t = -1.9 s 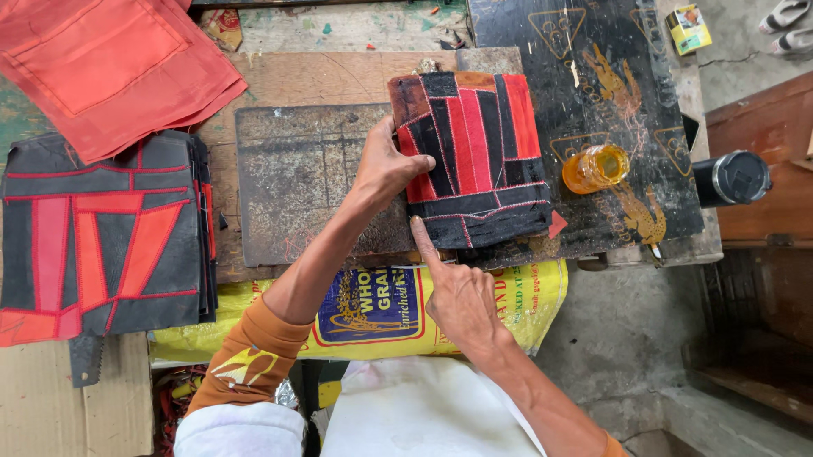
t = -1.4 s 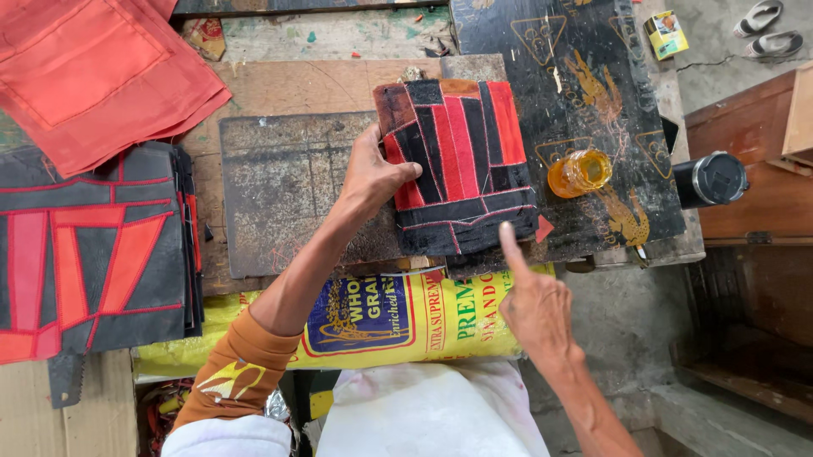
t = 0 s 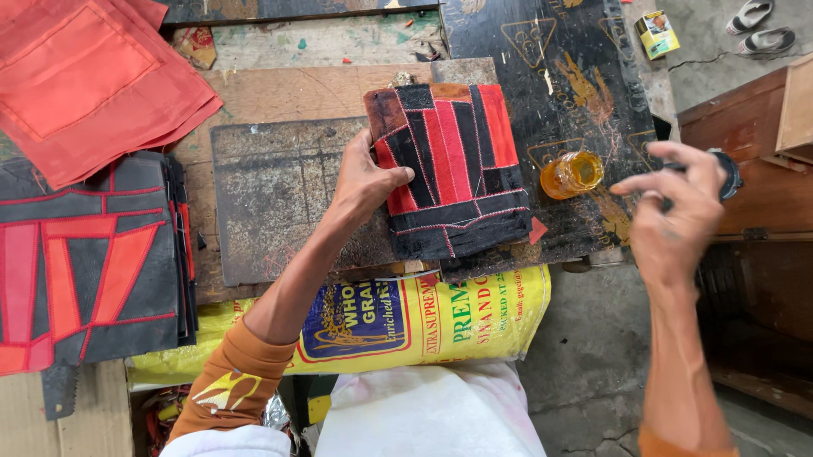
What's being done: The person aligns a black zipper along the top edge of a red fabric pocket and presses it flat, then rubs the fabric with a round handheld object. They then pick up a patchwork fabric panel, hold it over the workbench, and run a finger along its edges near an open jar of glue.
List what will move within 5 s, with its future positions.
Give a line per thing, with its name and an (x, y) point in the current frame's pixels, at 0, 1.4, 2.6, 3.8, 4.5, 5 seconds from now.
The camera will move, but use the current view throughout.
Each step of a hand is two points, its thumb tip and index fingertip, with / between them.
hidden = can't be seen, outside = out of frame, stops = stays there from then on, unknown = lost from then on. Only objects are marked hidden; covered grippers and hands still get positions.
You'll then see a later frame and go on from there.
red and black patchwork panel with brown corner patches: (448, 169) (450, 169) (453, 168) (452, 169) (438, 169) outside
open jar of amber glue: (570, 175) (570, 175) (570, 175) (570, 175) (570, 175) (555, 184)
left hand: (412, 172)/(401, 130) (415, 171)/(405, 131) (417, 170)/(404, 130) (414, 173)/(402, 130) (390, 166)/(381, 104) outside
right hand: (636, 207)/(614, 194) (516, 292)/(513, 226) (464, 300)/(434, 242) (451, 303)/(428, 250) (569, 287)/(612, 227) (520, 206)/(607, 169)

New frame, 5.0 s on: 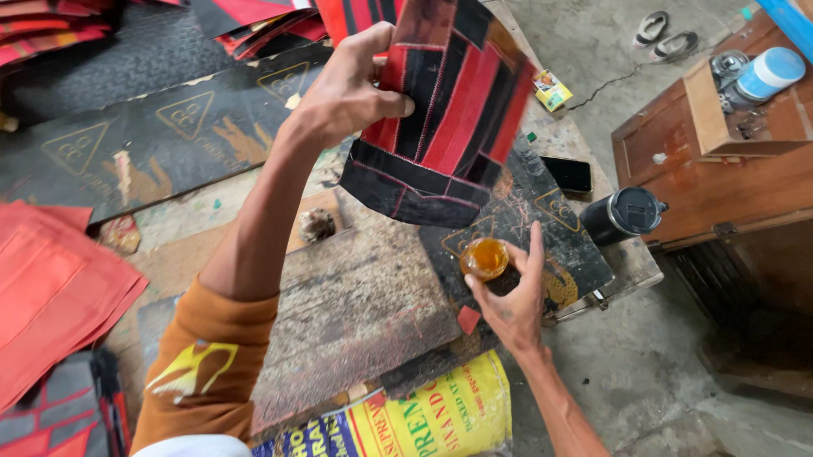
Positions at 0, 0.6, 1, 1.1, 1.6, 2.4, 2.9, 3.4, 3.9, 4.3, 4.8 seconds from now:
red and black patchwork panel with brown corner patches: (438, 114) (492, 181) (490, 193) stops
open jar of amber glue: (484, 260) (485, 270) (488, 269) (489, 267) (493, 277) (510, 331) (504, 326) (492, 292) (478, 293) (486, 281) (512, 246)
left hand: (409, 111)/(415, 59) (470, 144)/(478, 125) (450, 119)/(428, 42) (398, 106)/(366, 39) (429, 164)/(416, 115) (410, 55)/(412, 39) (415, 58)/(413, 33) (468, 141)/(457, 123) (460, 131)/(445, 109) (234, 197)/(219, 185) (140, 391)/outside
right hand: (470, 279)/(537, 225) (470, 301)/(535, 249) (474, 291)/(533, 242) (476, 288)/(533, 238) (480, 292)/(541, 240) (562, 300)/(510, 314) (513, 330)/(537, 298) (476, 324)/(540, 273) (469, 316)/(521, 254) (481, 297)/(527, 239) (510, 256)/(547, 209)

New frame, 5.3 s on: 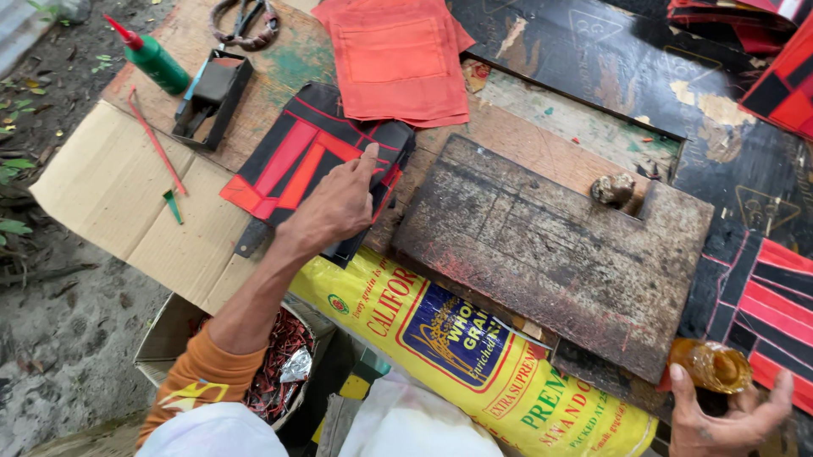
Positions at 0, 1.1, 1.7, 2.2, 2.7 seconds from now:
black patchwork panel with red and pink wedges: (315, 165) (551, 285) (563, 274) (570, 277) (574, 275)
left hand: (368, 192)/(369, 140) (529, 228)/(555, 174) (521, 246)/(542, 220) (528, 250)/(551, 221) (529, 251)/(556, 216)
right hand: (677, 372)/(777, 379) (688, 411)/(680, 368) (709, 431)/(717, 380) outside/(770, 448) (579, 424)/(639, 372)

